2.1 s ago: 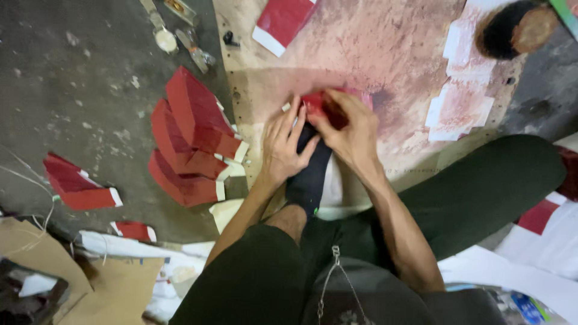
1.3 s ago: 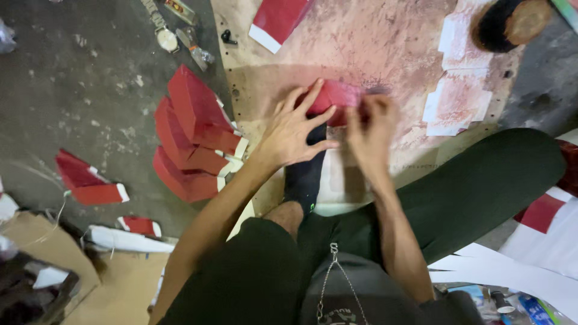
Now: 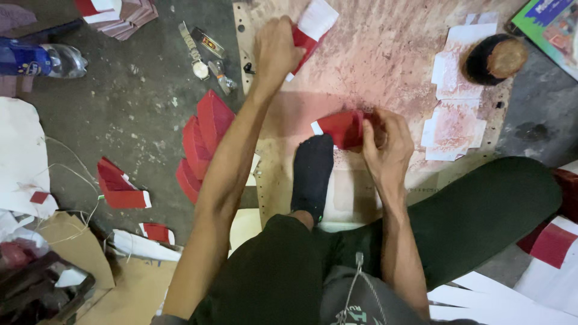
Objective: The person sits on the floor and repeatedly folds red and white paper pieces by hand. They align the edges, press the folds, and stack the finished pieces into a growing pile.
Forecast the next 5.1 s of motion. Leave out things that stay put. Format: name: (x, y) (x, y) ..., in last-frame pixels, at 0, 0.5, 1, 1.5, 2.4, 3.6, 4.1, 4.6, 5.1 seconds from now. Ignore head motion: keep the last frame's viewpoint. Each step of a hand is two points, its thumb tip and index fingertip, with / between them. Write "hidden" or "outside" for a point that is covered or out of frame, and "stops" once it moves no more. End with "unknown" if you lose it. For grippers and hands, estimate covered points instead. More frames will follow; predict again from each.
stack of red folded paper cartons: (343, 128) (328, 143) (328, 143) (324, 152) (323, 131) (321, 125) (320, 128) (317, 135) (317, 127)
red and white paper carton piece: (309, 34) (317, 154) (330, 164) (336, 139) (332, 142) hidden hidden hidden hidden
left hand: (303, 52)/(291, 35) (318, 155)/(316, 137) (314, 159)/(323, 143) (321, 140)/(331, 123) (313, 162)/(322, 142) (316, 157)/(322, 136) (315, 157)/(321, 136) (317, 159)/(322, 137) (317, 162)/(322, 139)
right hand: (367, 123)/(378, 109) (330, 153)/(336, 150) (332, 156)/(341, 160) (338, 152)/(347, 150) (353, 139)/(361, 129) (351, 136)/(357, 132) (341, 140)/(350, 132) (343, 131)/(353, 123) (340, 140)/(349, 133)

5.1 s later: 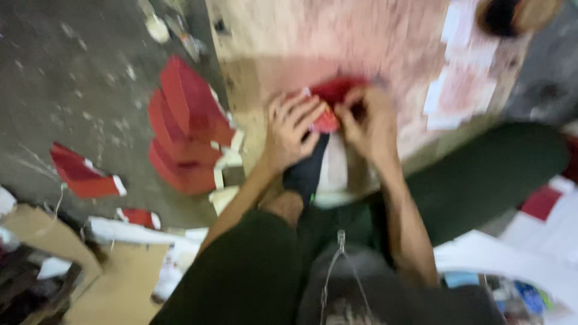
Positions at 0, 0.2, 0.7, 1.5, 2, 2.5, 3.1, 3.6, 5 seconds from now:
stack of red folded paper cartons: (332, 99) (334, 114) (332, 112) (329, 115) (333, 111) (328, 100) (323, 116) (321, 106) (317, 110)
left hand: (316, 135)/(321, 109) (315, 136)/(322, 109) (314, 141)/(317, 115) (320, 144)/(315, 115) (321, 143)/(315, 114) (321, 142)/(312, 112) (319, 141)/(310, 110) (310, 136)/(304, 107) (311, 137)/(301, 109)
right hand: (341, 110)/(351, 102) (337, 115)/(349, 104) (343, 109)/(355, 98) (342, 111)/(350, 101) (336, 110)/(346, 99) (335, 111)/(343, 98) (331, 107)/(337, 94) (326, 105)/(344, 83) (322, 103)/(327, 87)

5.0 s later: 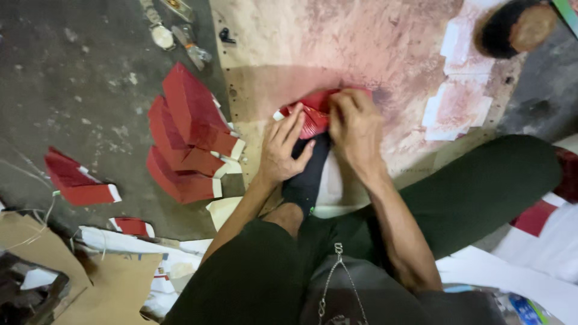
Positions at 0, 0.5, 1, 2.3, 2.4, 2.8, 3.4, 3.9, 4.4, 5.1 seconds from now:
stack of red folded paper cartons: (318, 110) (316, 105) (313, 109) (313, 100) (319, 112) (316, 104) (317, 97) (316, 98) (311, 102) (314, 90)
left hand: (310, 138)/(301, 109) (311, 135)/(301, 106) (311, 135)/(300, 103) (302, 135)/(297, 111) (301, 135)/(298, 111) (302, 127)/(296, 108) (301, 126)/(297, 105) (300, 124)/(296, 103) (296, 125)/(291, 102) (293, 125)/(294, 106)
right hand: (323, 104)/(328, 88) (323, 101)/(329, 85) (321, 99)/(326, 86) (316, 98)/(324, 82) (314, 103)/(322, 86) (306, 110)/(315, 93) (304, 110)/(321, 82) (309, 102)/(321, 80) (312, 97)/(317, 84) (304, 99)/(322, 64)

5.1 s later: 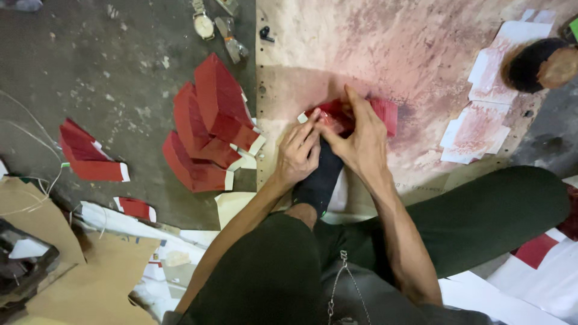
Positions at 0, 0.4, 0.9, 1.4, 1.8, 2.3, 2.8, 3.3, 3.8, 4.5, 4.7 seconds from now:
stack of red folded paper cartons: (341, 116) (334, 128) (335, 125) (357, 120) (366, 120) (352, 136) (360, 120) (364, 125) (378, 132) (354, 143) (362, 148)
left hand: (315, 144)/(320, 127) (313, 145)/(320, 127) (312, 145)/(318, 127) (326, 120)/(316, 99) (342, 125)/(336, 101) (343, 122)/(331, 106) (330, 109)/(326, 84) (362, 131)/(375, 104) (367, 137)/(372, 118) (349, 148)/(354, 139) (352, 152)/(365, 127)
right hand: (332, 122)/(354, 93) (337, 119)/(349, 101) (334, 121)/(347, 101) (333, 129)/(342, 111) (313, 135)/(314, 125) (401, 94)/(388, 103) (394, 117)/(411, 111) (370, 133)/(394, 119) (384, 139)/(418, 114) (380, 130)/(381, 113) (406, 135)/(449, 113)

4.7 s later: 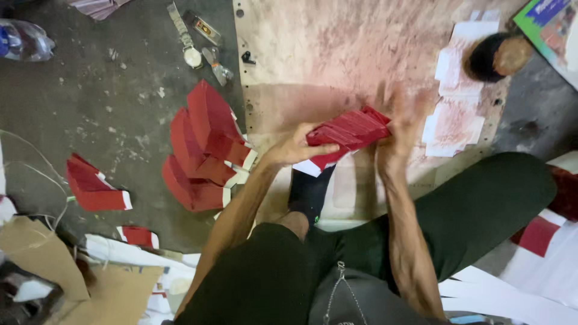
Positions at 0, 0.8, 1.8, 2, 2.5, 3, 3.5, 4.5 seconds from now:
stack of red folded paper cartons: (347, 135) (331, 123) (348, 115) (357, 111) (346, 92) (341, 87) (354, 93) (324, 142)
left hand: (338, 141)/(349, 115) (344, 138)/(323, 93) (342, 128)/(340, 108) (345, 130)/(344, 110) (347, 102)/(338, 89) (344, 91)/(330, 84) (350, 91)/(337, 79) (326, 136)/(334, 124)
right hand: (387, 117)/(427, 91) (363, 131)/(371, 89) (350, 132)/(373, 96) (377, 120)/(376, 103) (409, 47)/(397, 30) (402, 40)/(388, 46) (304, 145)/(350, 98) (342, 129)/(357, 107)

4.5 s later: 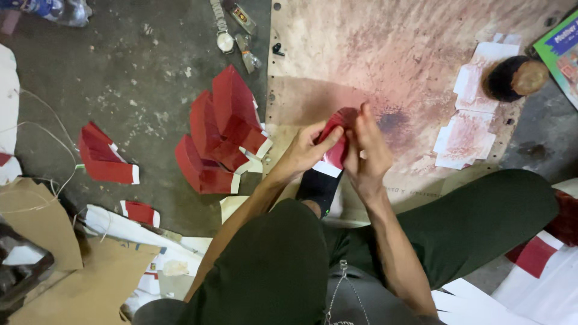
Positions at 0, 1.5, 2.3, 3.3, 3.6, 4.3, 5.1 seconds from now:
stack of red folded paper cartons: (336, 140) (106, 120) (124, 136) stops
stack of red folded paper cartons: (205, 173) (205, 173) (205, 173) (216, 160) (200, 168) (189, 197) (363, 127)
left hand: (339, 135)/(347, 126) (100, 121)/(100, 122) (213, 79)/(205, 69) (227, 167)/(204, 146) (213, 171)/(192, 153) (203, 189)/(162, 180) (347, 136)/(366, 96)
right hand: (356, 127)/(374, 104) (340, 129)/(347, 113) (414, 110)/(398, 128) (431, 120)/(476, 108) (506, 115)/(544, 131) (531, 104)/outside (360, 148)/(376, 111)

